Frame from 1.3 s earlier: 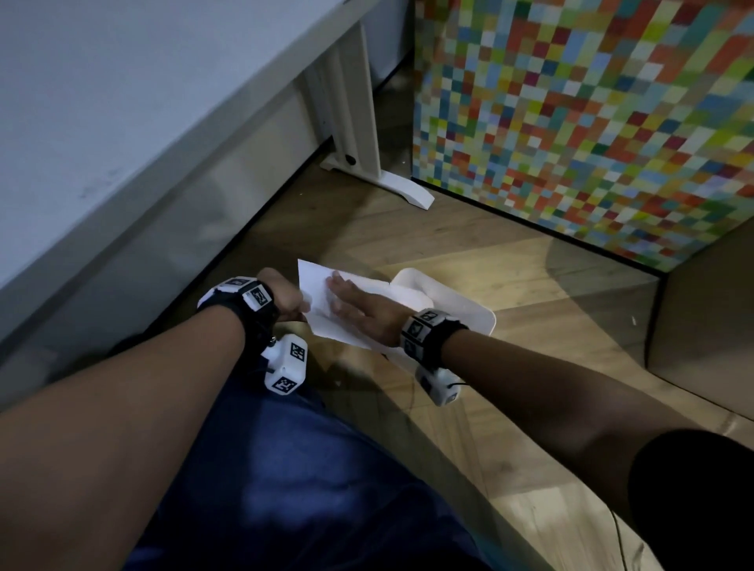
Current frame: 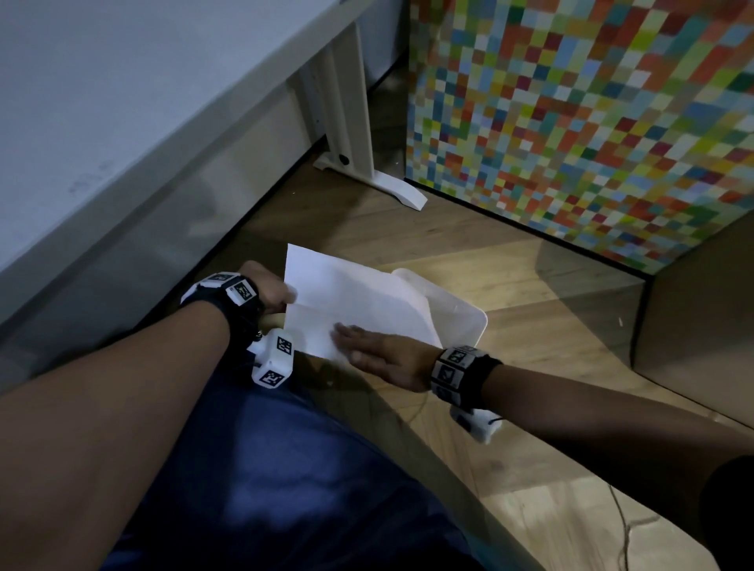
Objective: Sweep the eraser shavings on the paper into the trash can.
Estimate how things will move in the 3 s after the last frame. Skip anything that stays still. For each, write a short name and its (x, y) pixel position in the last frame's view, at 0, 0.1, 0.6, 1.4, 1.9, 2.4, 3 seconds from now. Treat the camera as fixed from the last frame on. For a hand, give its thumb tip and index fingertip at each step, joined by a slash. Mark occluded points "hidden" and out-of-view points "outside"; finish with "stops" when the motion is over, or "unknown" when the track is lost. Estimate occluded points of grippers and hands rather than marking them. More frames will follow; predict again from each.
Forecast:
white sheet of paper: (357, 306) (355, 305) (352, 306) (368, 300) (20, 63) outside outside
left hand: (293, 303)/(283, 308) (291, 301)/(277, 305) (281, 308)/(272, 313) (291, 299)/(274, 293) outside outside outside
right hand: (350, 357)/(334, 334) (378, 355)/(367, 339) (404, 320)/(427, 329) (437, 301)/(453, 314) (310, 33)/(327, 46) outside outside

